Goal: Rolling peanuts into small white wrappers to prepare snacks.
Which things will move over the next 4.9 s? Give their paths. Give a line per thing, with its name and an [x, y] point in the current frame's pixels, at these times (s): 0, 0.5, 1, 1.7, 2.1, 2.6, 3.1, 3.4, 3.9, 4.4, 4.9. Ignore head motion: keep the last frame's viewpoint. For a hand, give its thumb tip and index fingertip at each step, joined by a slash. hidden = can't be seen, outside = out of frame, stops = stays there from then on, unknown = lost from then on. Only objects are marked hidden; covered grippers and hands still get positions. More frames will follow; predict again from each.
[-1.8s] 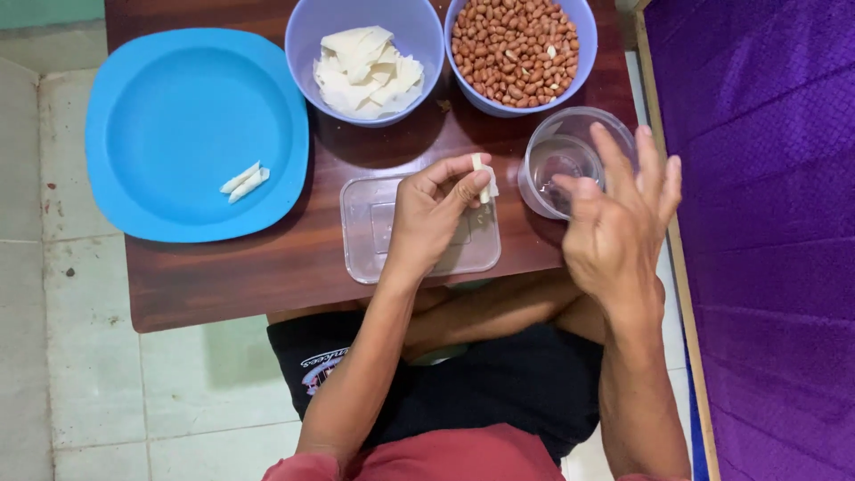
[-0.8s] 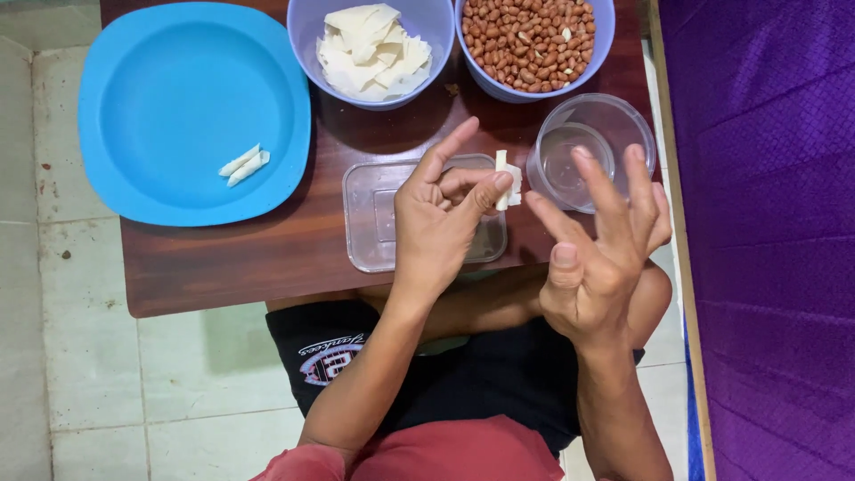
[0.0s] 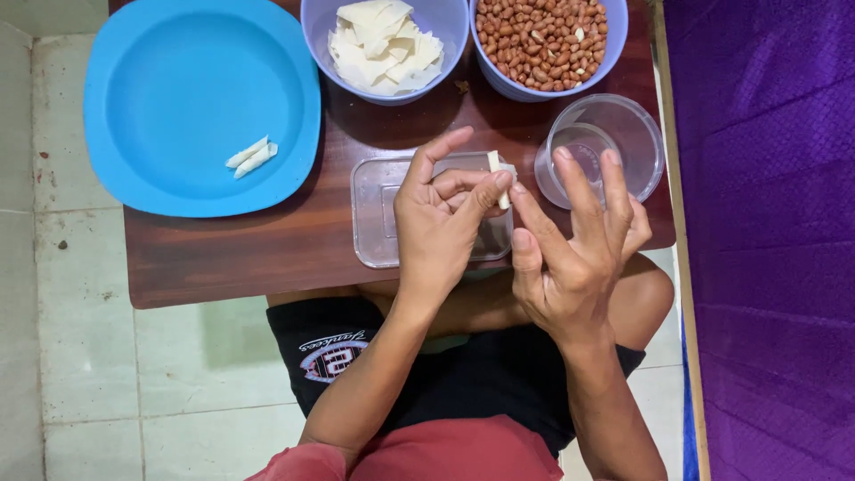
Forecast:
rolled white wrapper: [500, 179] [495, 183] [487, 188] [451, 201] [456, 207] [451, 209] [417, 212] [355, 210] [225, 149] [227, 145] [233, 147]
left hand: [506, 176]/[473, 134] [500, 178]/[466, 132] [492, 187]/[459, 131] [467, 209]/[443, 145] [453, 212]/[451, 170] [440, 213]/[426, 165] [418, 219]/[397, 155] [357, 219]/[343, 178] [211, 154]/[192, 104] [205, 146]/[192, 93] [189, 136]/[175, 85]
right hand: [524, 231]/[511, 188] [520, 231]/[508, 175] [518, 211]/[526, 172] [472, 208]/[479, 191] [463, 211]/[470, 182] [447, 215]/[463, 178] [426, 219]/[429, 185] [354, 209]/[340, 179] [222, 140]/[195, 121] [225, 133]/[191, 109] [221, 126]/[187, 102]

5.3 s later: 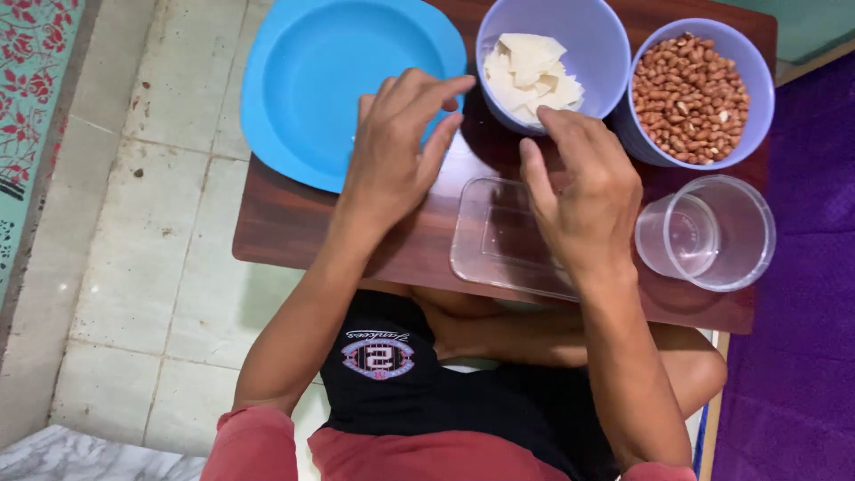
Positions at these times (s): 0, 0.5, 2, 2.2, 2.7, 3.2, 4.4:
flat white wrapper piece: hidden [536, 123] [560, 192] [571, 191] [567, 200] [565, 219] [559, 222]
purple bowl of wrappers: [553, 60] [549, 100] [574, 80] stops
left hand: [458, 117]/[472, 83] [510, 132]/[535, 119] [556, 191]/[562, 167] [561, 181]/[565, 172] [550, 166]/[564, 161] [549, 215]/[555, 215] [540, 213]/[540, 210]
right hand: [532, 141]/[544, 112] [544, 192]/[543, 187] [585, 191]/[589, 169] [584, 183]/[593, 177] [594, 215]/[578, 210] [571, 222]/[587, 214] [565, 220]/[571, 208]

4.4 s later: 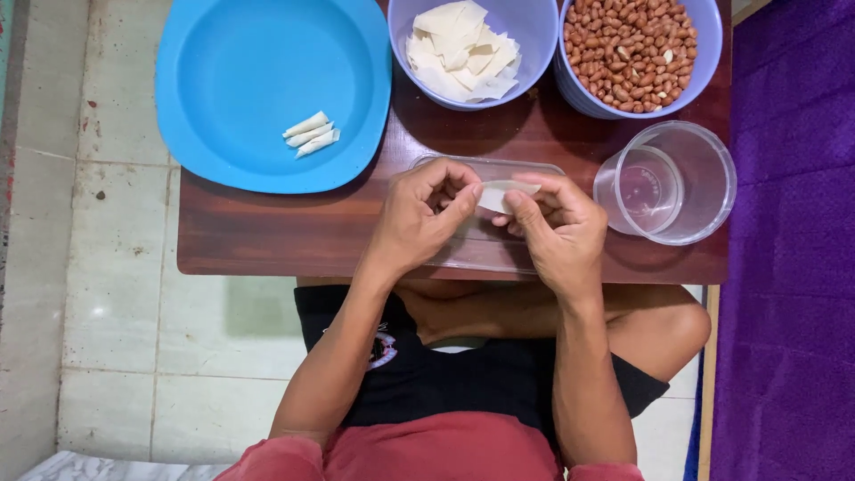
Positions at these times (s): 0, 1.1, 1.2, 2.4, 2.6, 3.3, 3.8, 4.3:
flat white wrapper piece: [502, 195] [504, 200] [500, 202] [497, 202] [497, 202] [485, 208] [484, 212] [509, 188]
left hand: [479, 188]/[480, 185] [467, 181]/[488, 170] [465, 181]/[487, 168] [484, 196]/[494, 186] [483, 194]/[493, 184] [487, 185]/[487, 202] [494, 194]/[496, 194] [489, 194]/[499, 150]
right hand: [509, 192]/[515, 178] [518, 203]/[515, 190] [508, 217]/[510, 193] [521, 189]/[522, 178] [510, 195]/[510, 187] [509, 199]/[526, 160] [508, 199]/[514, 165] [540, 184]/[562, 154]

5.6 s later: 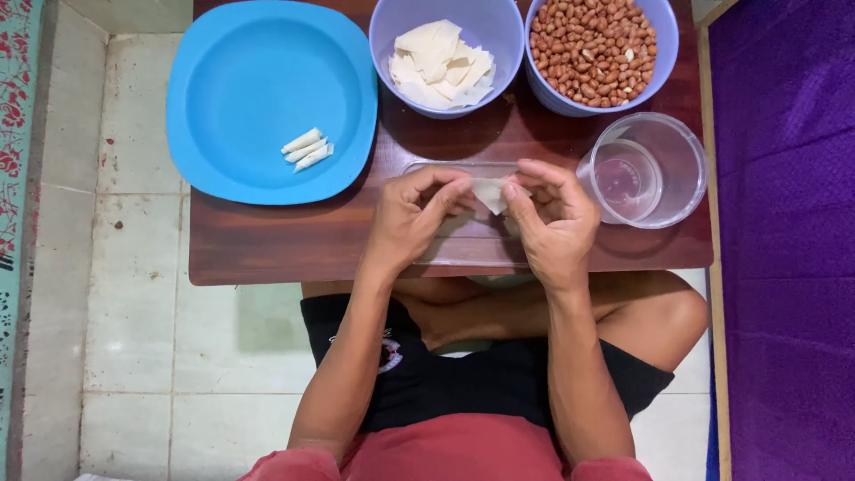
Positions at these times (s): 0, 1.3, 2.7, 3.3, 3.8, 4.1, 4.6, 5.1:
flat white wrapper piece: [490, 192] [485, 210] [471, 207] [482, 203] [464, 193] [472, 195] [469, 197] [481, 221]
left hand: [470, 184]/[478, 179] [478, 197]/[483, 191] [485, 202]/[481, 162] [480, 184]/[459, 158] [461, 215]/[458, 201] [466, 220]/[466, 209] [468, 224]/[467, 213] [474, 232]/[468, 184]
right hand: [509, 186]/[524, 159] [498, 198]/[527, 145] [481, 201]/[488, 182] [502, 211]/[509, 190] [479, 212]/[474, 208] [481, 217]/[479, 214] [481, 217]/[478, 199] [491, 223]/[488, 218]

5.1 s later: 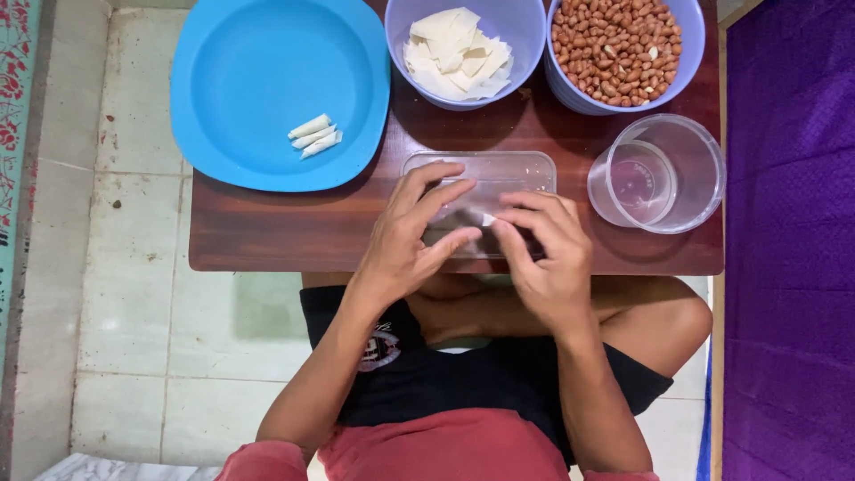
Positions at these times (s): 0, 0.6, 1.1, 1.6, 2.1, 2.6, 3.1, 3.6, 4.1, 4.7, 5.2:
flat white wrapper piece: [488, 219] [490, 231] [500, 201] [476, 235] [489, 241] [471, 227] [479, 205] [478, 200] [482, 205] stops
left hand: [480, 230]/[476, 181] [484, 226]/[490, 220] [436, 189]/[441, 176] [490, 229]/[482, 218] [470, 231]/[488, 219] [467, 213]/[475, 209] [457, 186]/[448, 149] [445, 186]/[457, 159] [470, 188]/[485, 173] [556, 67]/[592, 28] [569, 66]/[589, 34]
right hand: [498, 221]/[495, 216] [504, 218]/[502, 213] [515, 224]/[517, 215] [489, 239]/[493, 209] [496, 227]/[490, 229] [482, 236]/[500, 189] [503, 227]/[502, 213] [485, 222]/[482, 216] [506, 215]/[501, 200] [581, 70]/[579, 51] [618, 72]/[589, 57]

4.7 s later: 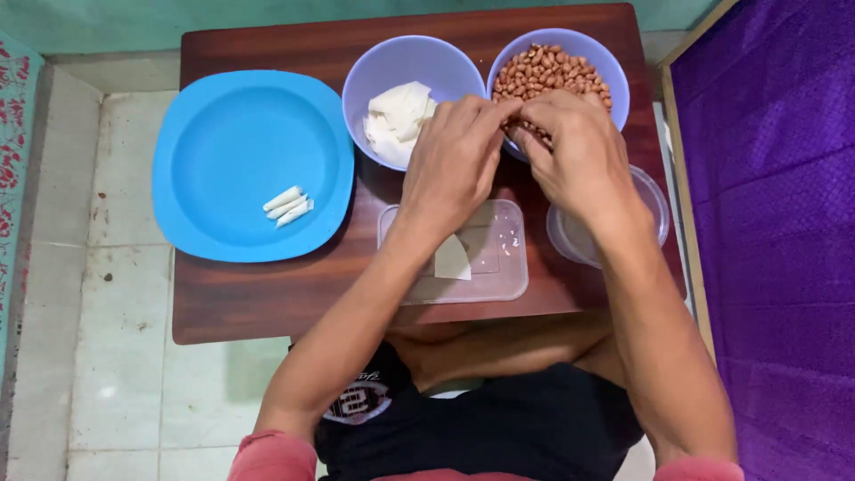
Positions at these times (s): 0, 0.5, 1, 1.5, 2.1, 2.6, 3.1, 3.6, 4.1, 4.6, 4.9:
flat white wrapper piece: [452, 259] [452, 259] [452, 259] [444, 263] [443, 244] [443, 237] [453, 230] [445, 253] [448, 257] [450, 247] [462, 281]
left hand: [493, 135]/[517, 103] [502, 136]/[515, 109] [465, 272]/[464, 241] [452, 283]/[453, 274] [431, 236]/[434, 210] [425, 234]/[427, 224] [441, 245]/[433, 219] [453, 255]/[448, 244] [440, 248]/[439, 238] [424, 243]/[430, 239] [441, 257]/[446, 230]
right hand: [519, 134]/[515, 118] [549, 135]/[522, 124] [489, 241]/[476, 236] [493, 241]/[479, 252] [449, 245]/[449, 234] [456, 242]/[459, 225] [468, 236]/[487, 201] [462, 248]/[475, 214] [460, 243]/[477, 208] [447, 249]/[449, 246] [440, 273]/[443, 261]

